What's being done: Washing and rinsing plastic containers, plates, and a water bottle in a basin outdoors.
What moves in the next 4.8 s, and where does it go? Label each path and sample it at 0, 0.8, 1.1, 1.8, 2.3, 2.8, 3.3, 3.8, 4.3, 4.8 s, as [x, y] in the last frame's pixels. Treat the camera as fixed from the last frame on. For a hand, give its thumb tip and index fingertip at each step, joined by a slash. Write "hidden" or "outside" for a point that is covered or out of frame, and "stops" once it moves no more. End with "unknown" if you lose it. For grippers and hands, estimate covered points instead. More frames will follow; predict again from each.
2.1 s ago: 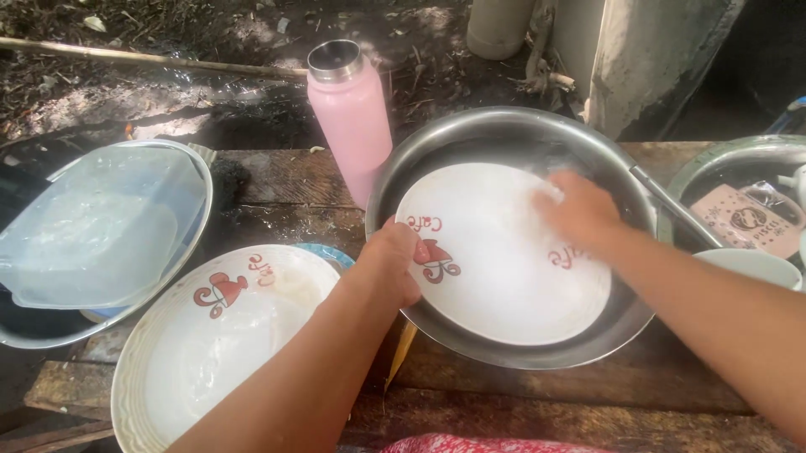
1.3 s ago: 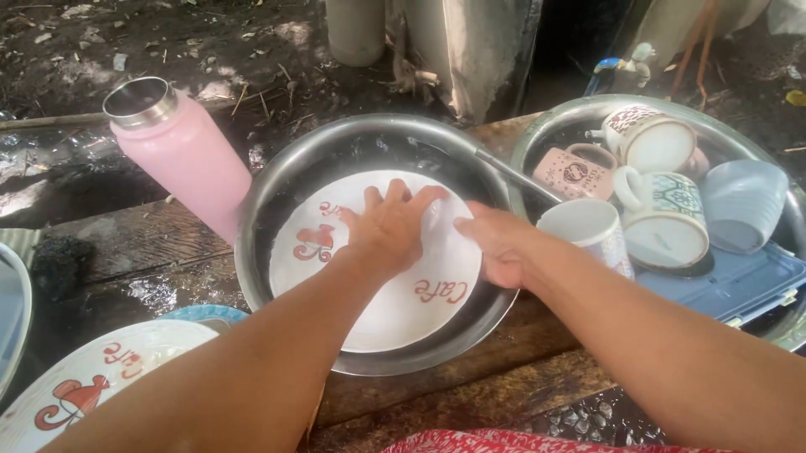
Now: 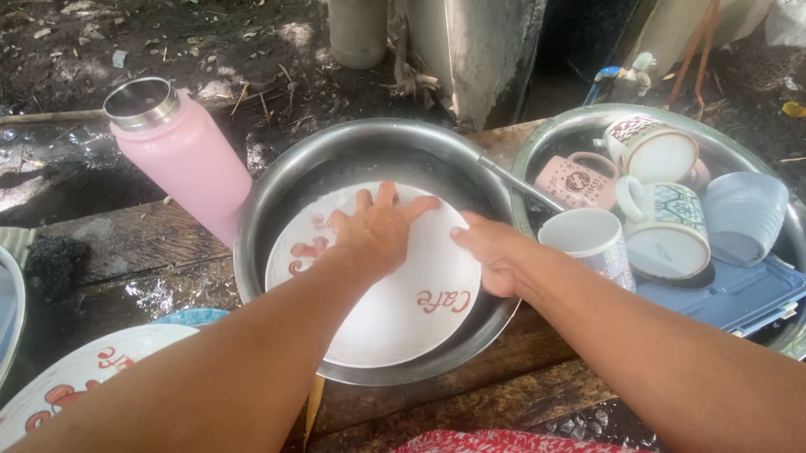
white Cafe plate: [374, 273] [380, 265] [385, 255] [385, 261] [415, 280] [373, 246] [373, 246] [373, 246] [373, 246] [322, 275]
steel wool scourer: [57, 264] [57, 264] [57, 264] [57, 264] [57, 264] [57, 264] [101, 259] [150, 254] [205, 247] [339, 266]
left hand: [401, 243]/[440, 206] [432, 248]/[434, 205] [399, 245]/[365, 209] [280, 241]/[283, 255] [341, 291]/[333, 274] [168, 283]/[182, 297] [121, 349]/[115, 345] [23, 367]/[65, 366] [174, 297]/[197, 294] [283, 295]/[263, 266]
right hand: [451, 229]/[437, 220] [457, 223]/[440, 214] [461, 218]/[451, 208] [462, 220]/[464, 223] [367, 244]/[356, 217] [171, 253]/[169, 237] [199, 202]/[186, 177] [228, 210]/[222, 174] [202, 224]/[240, 231] [321, 274]/[359, 252]

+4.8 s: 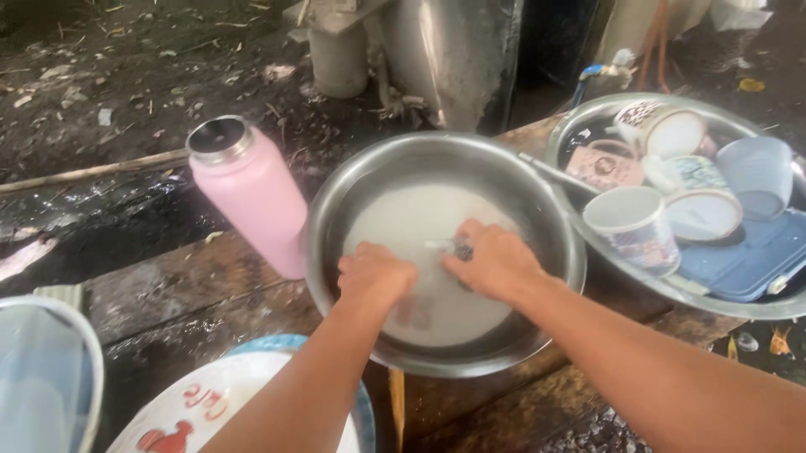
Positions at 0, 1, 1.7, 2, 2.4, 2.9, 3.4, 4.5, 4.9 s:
white Cafe plate: [432, 262] [495, 225] [507, 259] stops
steel wool scourer: [460, 249] [459, 235] [442, 212] [437, 199] [433, 235] [430, 236] [431, 236] [434, 238] [424, 237]
left hand: [404, 280]/[370, 256] [444, 254]/[422, 212] [451, 284]/[425, 212] [446, 288]/[422, 217] [445, 281]/[423, 218] [456, 280]/[430, 226] [459, 285]/[435, 227] [453, 279]/[436, 226] [452, 283]/[436, 228]
right hand: [442, 258]/[467, 237] [456, 238]/[453, 231] [428, 201]/[428, 197] [423, 195]/[422, 193] [422, 215]/[419, 210] [415, 208]/[410, 206] [422, 232]/[419, 228] [426, 234]/[420, 230] [418, 233]/[405, 225]

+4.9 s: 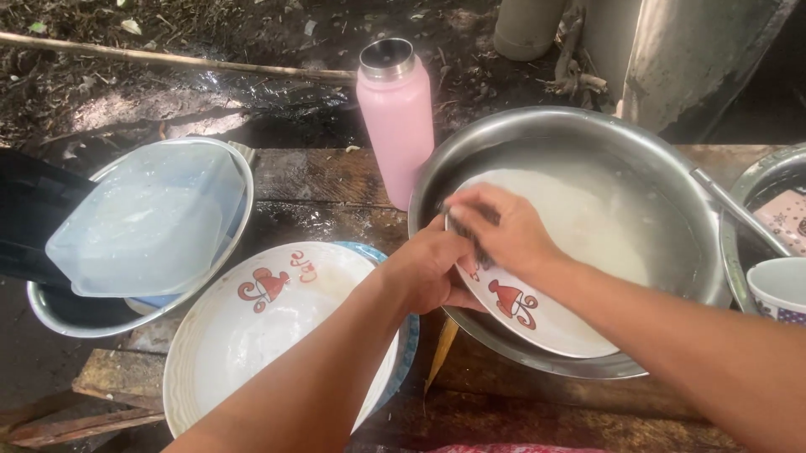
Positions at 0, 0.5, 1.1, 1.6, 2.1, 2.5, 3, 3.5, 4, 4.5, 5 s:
white Cafe plate: [544, 263] [539, 256] [525, 249] [535, 246] [532, 255] [536, 264] [543, 273] [554, 275] [551, 271] [537, 274] [540, 267]
steel wool scourer: [466, 219] [491, 175] [475, 169] [522, 176] [466, 219] [470, 236] [474, 221] [468, 241] [479, 223] [478, 240] [470, 219]
left hand: [472, 264]/[479, 213] [471, 270]/[472, 200] [468, 268]/[463, 197] [482, 274]/[480, 191] [461, 260]/[467, 193] [461, 266]/[473, 207] [461, 268]/[474, 216] [463, 273]/[477, 223] [468, 272]/[488, 236] [466, 267]/[482, 237] [466, 268]/[487, 241]
right hand: [457, 212]/[449, 203] [491, 168]/[478, 159] [467, 169]/[442, 163] [526, 149]/[507, 142] [467, 196]/[465, 186] [451, 205]/[449, 199] [458, 195]/[458, 191] [452, 218]/[452, 213] [465, 227]/[459, 217] [459, 226]/[457, 221] [458, 223]/[453, 219]

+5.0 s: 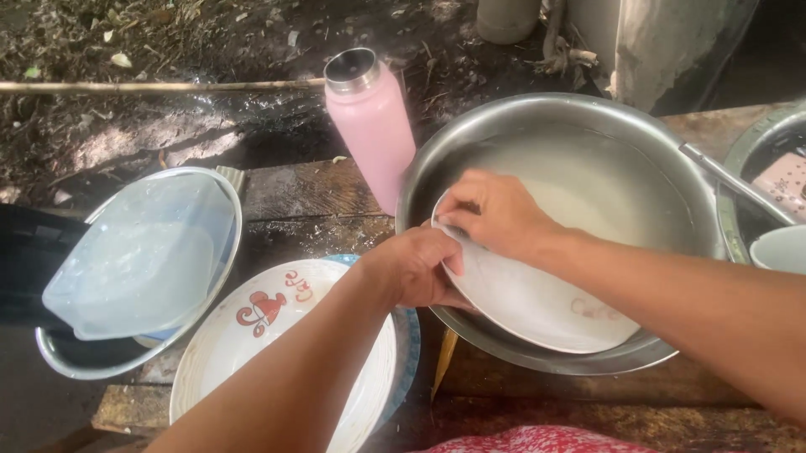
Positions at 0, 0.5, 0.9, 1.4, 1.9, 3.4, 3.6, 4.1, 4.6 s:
white Cafe plate: [539, 262] [541, 263] [541, 265] [541, 269] [537, 256] [528, 248] stops
steel wool scourer: [463, 216] [485, 240] [464, 229] hidden hidden [457, 222] [473, 205] [473, 257] [479, 244]
left hand: [462, 268]/[484, 238] [463, 271]/[472, 233] [467, 268]/[471, 236] [465, 274]/[477, 246] [466, 272]/[456, 219] [463, 262]/[476, 213] [464, 265]/[471, 209] stops
right hand: [451, 222]/[446, 218] [458, 218]/[457, 215] [470, 202]/[470, 209] [465, 258]/[440, 229] [471, 204]/[459, 174] [445, 220]/[447, 214] [452, 189]/[454, 186] [449, 225]/[443, 219] [451, 215]/[451, 210]

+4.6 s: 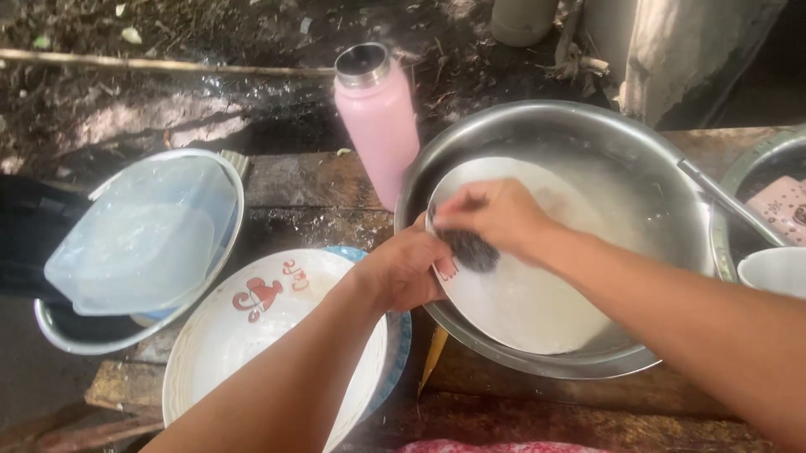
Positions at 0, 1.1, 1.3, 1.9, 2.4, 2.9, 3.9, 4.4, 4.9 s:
steel wool scourer: [470, 247] [459, 198] [477, 193] [475, 184] [451, 166] hidden hidden [451, 174] hidden
left hand: [449, 271]/[460, 212] [445, 271]/[457, 210] [447, 271]/[456, 209] [448, 271]/[455, 208] [449, 269]/[450, 199] [446, 275]/[446, 201] [459, 276]/[455, 188] [458, 282]/[449, 198] [455, 278]/[446, 196]
right hand: [444, 216]/[445, 211] [454, 177]/[456, 175] [461, 175]/[465, 174] [464, 177]/[467, 175] [457, 202]/[461, 167] [472, 187]/[472, 150] [489, 172]/[503, 141] [448, 201]/[464, 168] [462, 192]/[469, 160]

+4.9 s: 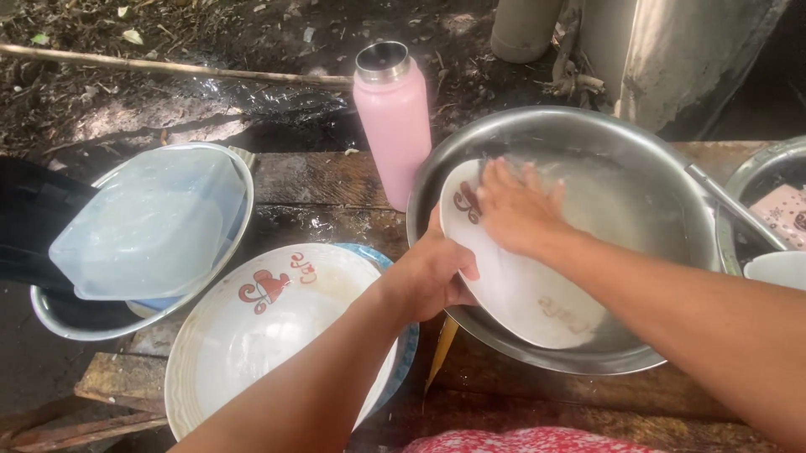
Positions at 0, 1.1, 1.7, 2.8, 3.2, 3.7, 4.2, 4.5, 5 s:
white Cafe plate: [529, 253] [533, 260] [532, 262] [537, 272] [539, 268] [533, 269] [532, 269] [534, 268] [539, 270]
left hand: [474, 271]/[463, 192] [476, 275]/[464, 198] [476, 275]/[461, 200] [479, 274]/[475, 212] [478, 272]/[479, 216] [475, 272]/[476, 222] stops
right hand: [477, 190]/[483, 160] [483, 193]/[492, 163] [467, 204]/[473, 167] [469, 209]/[474, 175] [475, 217]/[469, 183] [475, 224]/[454, 190] [492, 234]/[468, 187] [482, 221]/[457, 186] [486, 228]/[472, 187]

